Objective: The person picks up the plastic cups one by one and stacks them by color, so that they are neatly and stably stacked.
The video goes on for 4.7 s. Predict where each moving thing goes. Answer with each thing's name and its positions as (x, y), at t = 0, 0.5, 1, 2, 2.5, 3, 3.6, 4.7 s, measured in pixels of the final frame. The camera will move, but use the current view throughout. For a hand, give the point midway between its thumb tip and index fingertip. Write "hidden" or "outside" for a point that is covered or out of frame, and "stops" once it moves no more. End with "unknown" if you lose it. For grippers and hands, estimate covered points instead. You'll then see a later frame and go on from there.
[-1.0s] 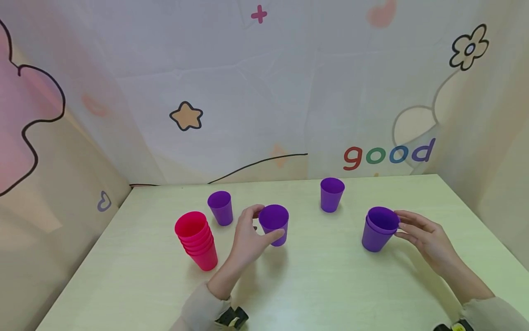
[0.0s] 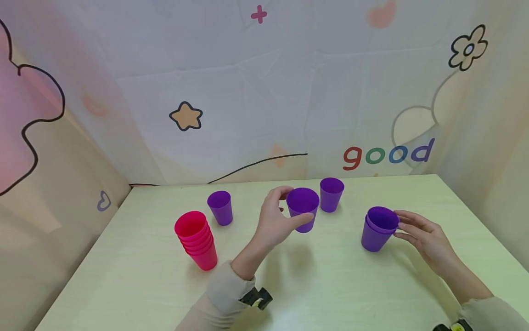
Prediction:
purple plastic cup: (303, 209) (316, 202) (327, 197) (359, 192) (375, 193) (380, 198) (380, 205) (382, 218)
left hand: (303, 198) (316, 193) (326, 188) (355, 182) (370, 183) (375, 189) (374, 197) (377, 211)

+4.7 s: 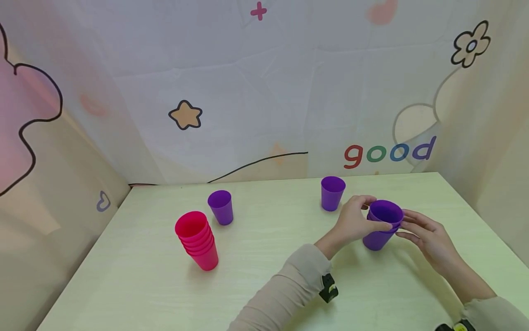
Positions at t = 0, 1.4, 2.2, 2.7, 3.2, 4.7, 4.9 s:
purple plastic cup: (332, 193) (332, 193) (334, 190) (335, 191) (335, 193) (347, 196) (350, 194)
left hand: (379, 210) (335, 188) (329, 182) (331, 185) (333, 186) (343, 187) (345, 185)

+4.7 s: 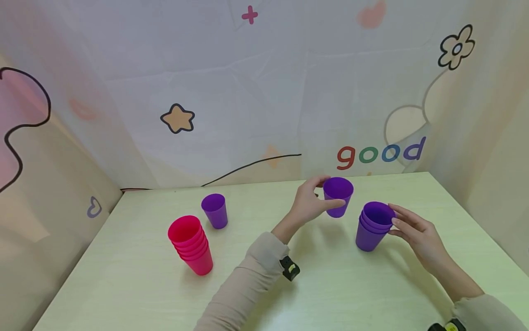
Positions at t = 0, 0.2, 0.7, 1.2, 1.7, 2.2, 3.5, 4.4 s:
purple plastic cup: (337, 197) (340, 195) (350, 191) (365, 186) (376, 191) (376, 198) (379, 211) (379, 212)
left hand: (336, 188) (338, 186) (346, 182) (359, 178) (371, 181) (371, 190) (374, 204) (352, 204)

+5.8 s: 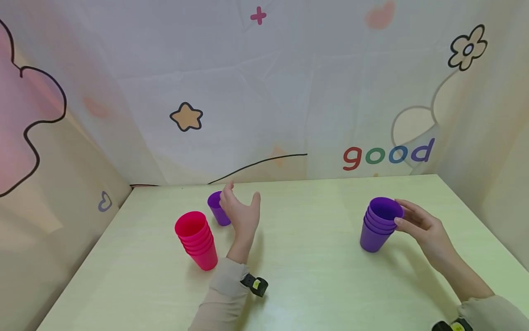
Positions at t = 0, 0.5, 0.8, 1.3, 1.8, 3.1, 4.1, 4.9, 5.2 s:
purple plastic cup: (217, 209) (217, 209) (217, 209) (229, 201) (236, 198) (275, 193) (313, 190) (356, 185) (369, 183)
left hand: (249, 185) (230, 183) (229, 185) (233, 190) (241, 190) (282, 179) (321, 175) (362, 173) (375, 172)

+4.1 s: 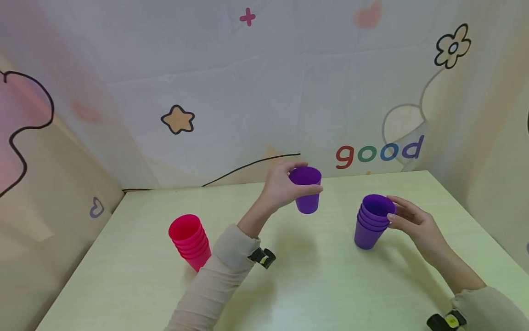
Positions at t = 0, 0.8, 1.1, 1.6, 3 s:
purple plastic cup: (306, 189) (348, 183) (361, 181) (374, 184) (380, 203)
left hand: (314, 175) (353, 171) (366, 170) (379, 172) unknown

